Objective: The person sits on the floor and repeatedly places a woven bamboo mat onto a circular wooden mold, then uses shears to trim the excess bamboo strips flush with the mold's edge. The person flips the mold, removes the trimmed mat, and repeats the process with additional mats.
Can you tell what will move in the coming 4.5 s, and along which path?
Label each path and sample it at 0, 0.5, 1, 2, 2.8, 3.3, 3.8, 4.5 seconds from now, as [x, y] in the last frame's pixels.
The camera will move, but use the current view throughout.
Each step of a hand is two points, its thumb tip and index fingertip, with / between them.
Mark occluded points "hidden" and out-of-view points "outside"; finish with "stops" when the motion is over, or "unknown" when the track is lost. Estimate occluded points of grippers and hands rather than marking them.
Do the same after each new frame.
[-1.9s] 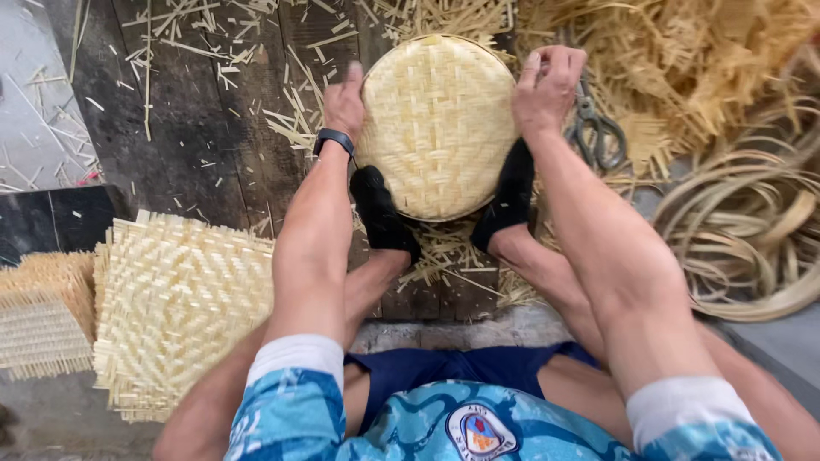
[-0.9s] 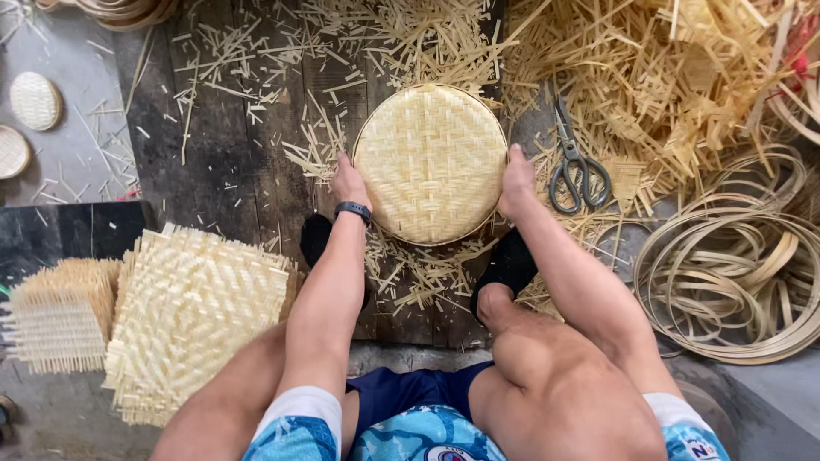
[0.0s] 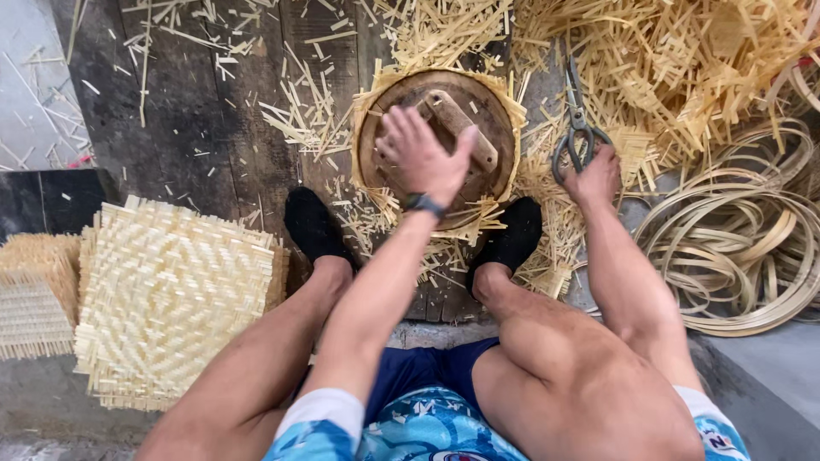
round wooden mold: [436, 147] [430, 135] [427, 139] [424, 146] [425, 152] [427, 157] [429, 160] [421, 158]
woven bamboo mat with rim: [436, 147] [430, 132] [427, 137] [421, 146] [424, 152] [427, 154] [427, 159] [419, 156]
metal shears: [578, 125] [554, 152] [534, 122] [503, 109] [532, 132] [528, 122] [509, 112] [504, 117]
left hand: [467, 130]/[403, 107] [485, 163]/[471, 108] [477, 171]/[470, 112] [432, 206]/[473, 168] [459, 207]/[450, 155] [451, 222]/[453, 169] [427, 236]/[456, 180] [462, 194]/[442, 133]
right hand: [566, 171]/[597, 152] [549, 172]/[577, 167] [548, 128]/[566, 127] [524, 125]/[545, 117] [546, 136]/[560, 133] [567, 115]/[562, 118] [524, 127]/[551, 107] [525, 125]/[542, 108]

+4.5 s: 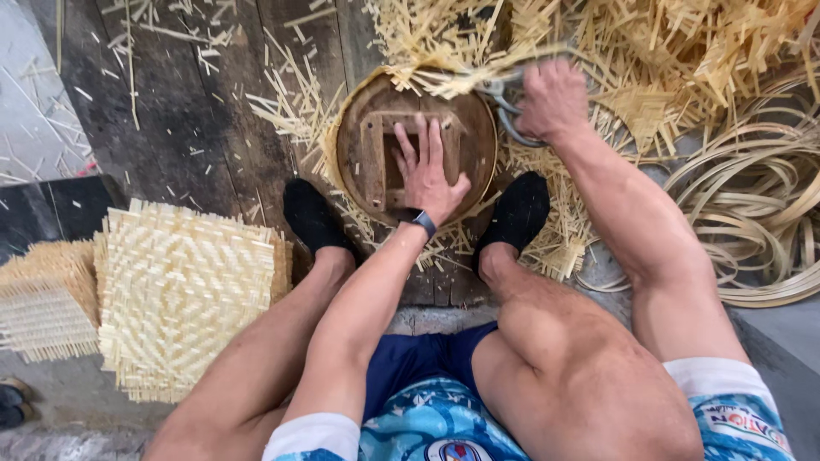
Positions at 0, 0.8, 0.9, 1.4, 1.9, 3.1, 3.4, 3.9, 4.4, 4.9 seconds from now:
metal shears: [504, 92] [502, 92] [520, 106] [519, 95] [514, 97] [491, 94] [519, 108] [577, 61] [615, 62] [615, 62]
left hand: [462, 178]/[434, 118] [437, 212]/[461, 149] [426, 213]/[459, 155] [423, 210]/[449, 152] [448, 193]/[428, 138] [419, 224]/[448, 168] [394, 223]/[437, 181] [418, 207]/[427, 188] [440, 80]/[436, 74] [401, 58]/[394, 69]
right hand: [525, 99]/[543, 79] [510, 98]/[543, 84] [520, 103]/[552, 102] [526, 111]/[558, 106] [531, 106]/[549, 96] [521, 105]/[535, 82] [532, 111]/[554, 102] [568, 67]/[577, 67] [481, 148]/[490, 145] [482, 153]/[488, 158]

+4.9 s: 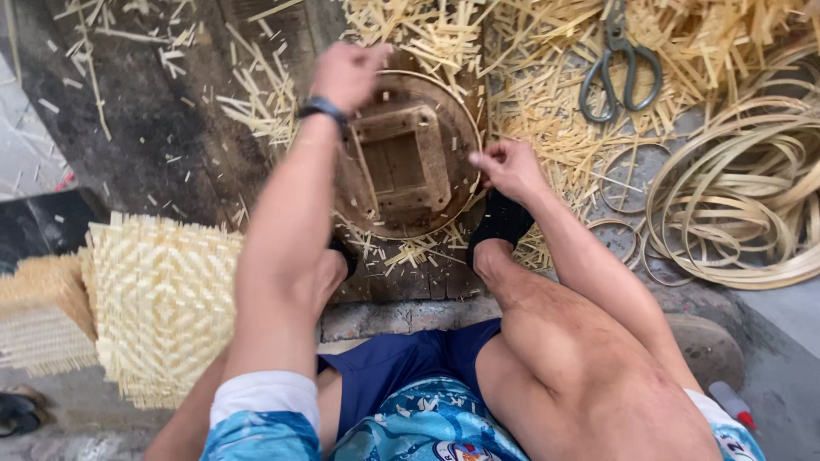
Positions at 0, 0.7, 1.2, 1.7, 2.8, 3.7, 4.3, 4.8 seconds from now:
round wooden mold: [405, 155] [414, 141] [409, 147] [401, 163] [568, 232] [352, 160] [363, 157] [336, 160]
woven bamboo mat with rim: [405, 155] [420, 134] [413, 136] [413, 145] outside hidden hidden hidden
square woven bamboo mat: hidden hidden hidden hidden hidden [170, 326] [172, 311] [215, 174]
left hand: [386, 60]/[380, 71] [358, 185]/[350, 177] [374, 206]/[369, 211] [388, 211]/[383, 210] outside [286, 243]/[222, 204] [248, 285]/[224, 282] [280, 217]/[288, 214]
right hand: [475, 157]/[481, 161] [502, 149]/[505, 142] [491, 157]/[496, 155] [487, 164]/[497, 152] [605, 199]/[598, 173] [491, 155]/[483, 154] [485, 165]/[486, 162] [515, 133]/[501, 136]

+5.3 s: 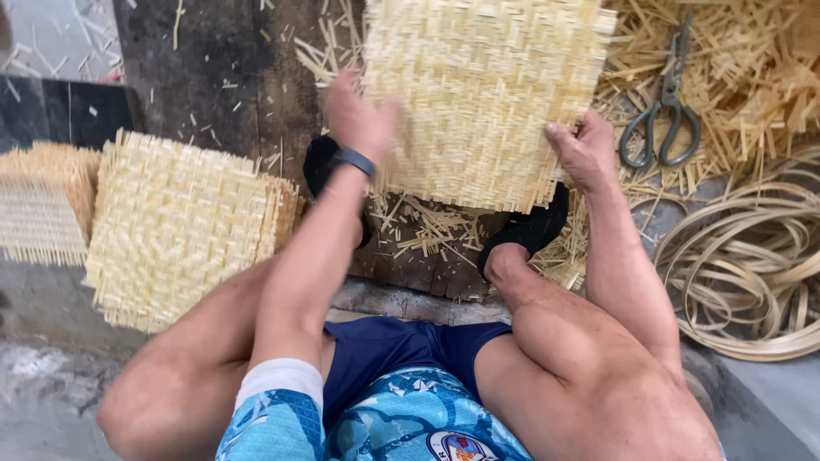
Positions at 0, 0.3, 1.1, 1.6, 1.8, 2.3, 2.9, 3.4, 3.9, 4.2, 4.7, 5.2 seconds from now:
square woven bamboo mat: [482, 100] [467, 101] [486, 100] [508, 101] [466, 99] [453, 92] [448, 112] stops
thin bamboo hoop: hidden hidden hidden hidden hidden outside outside [603, 334] [462, 215] [477, 261] [452, 175] [454, 125]
left hand: [388, 105]/[350, 79] [376, 120]/[364, 118] [406, 145]/[399, 141] [469, 181]/[463, 169] [387, 117]/[367, 115] [371, 120]/[358, 112] [339, 92]/[286, 76] [334, 69]/[406, 60] [296, 96]/[325, 151] [333, 90]/[356, 135] [309, 75]/[336, 95] [370, 109]/[364, 101]
right hand: [547, 129]/[551, 122] [522, 128]/[563, 88] [463, 160]/[467, 108] [462, 153]/[465, 99] [460, 159]/[463, 106] [611, 143]/[649, 109] [738, 292]/[737, 291] outside/[813, 254] [751, 110]/[656, 113] [698, 157]/[639, 170] [609, 125]/[618, 108] [555, 115]/[556, 96]

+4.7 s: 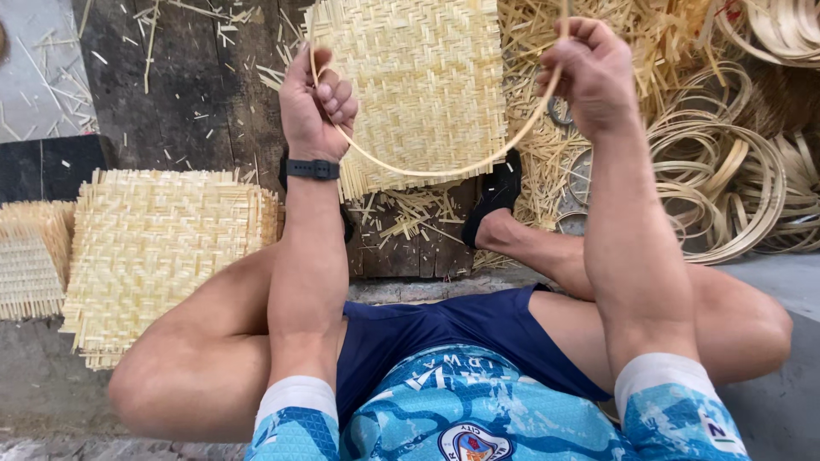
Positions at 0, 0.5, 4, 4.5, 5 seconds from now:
square woven bamboo mat: [410, 90] [410, 90] [429, 96] [433, 100] [424, 94]
thin bamboo hoop: [438, 64] [423, 97] [426, 95] [430, 101] [424, 94]
left hand: [295, 40]/[321, 56] [343, 106]/[336, 100] unknown
right hand: [551, 42]/[554, 30] [505, 84]/[502, 68] [411, 126]/[391, 95] [391, 155]/[390, 108] [442, 17]/[440, 5]

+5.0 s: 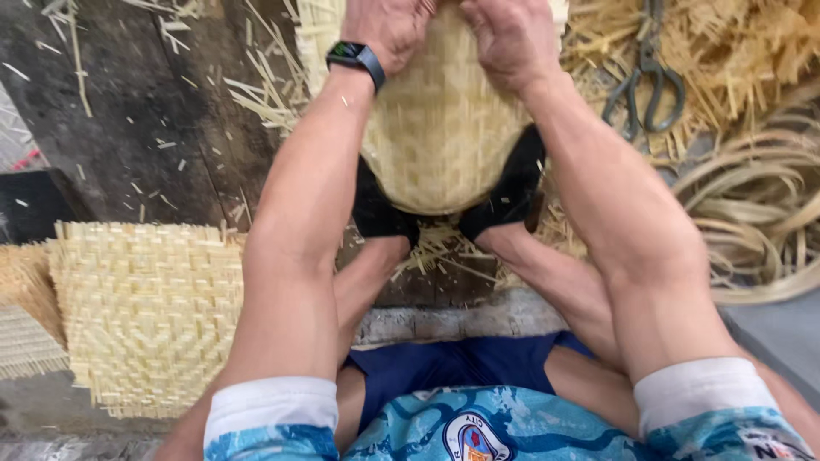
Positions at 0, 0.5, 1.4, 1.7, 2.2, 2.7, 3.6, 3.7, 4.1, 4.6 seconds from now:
round wooden mold: hidden hidden hidden hidden hidden hidden [471, 134] [473, 134] [494, 128] [473, 144]
square woven bamboo mat: [438, 109] [432, 104] [422, 133] [427, 130] [411, 90] [423, 109] [465, 120] [470, 122] [487, 120] [468, 136]
thin bamboo hoop: [438, 113] [436, 108] [426, 133] [431, 130] [411, 96] [421, 114] hidden hidden hidden hidden
left hand: [434, 0]/[422, 4] outside [310, 76]/[336, 108] [317, 67]/[335, 99] [320, 86]/[287, 83] [311, 92]/[320, 90] [377, 117]/[342, 107] [437, 128]/[385, 113] [440, 152]/[426, 100] [524, 164]/[495, 96]
right hand: [467, 27]/[465, 9] [534, 12]/[518, 21] [336, 64]/[373, 55] [338, 40]/[393, 54] [578, 141]/[603, 121] [531, 97]/[533, 97] [570, 115]/[592, 87] [516, 132]/[554, 79] [511, 136]/[561, 71] [619, 127]/[662, 101]

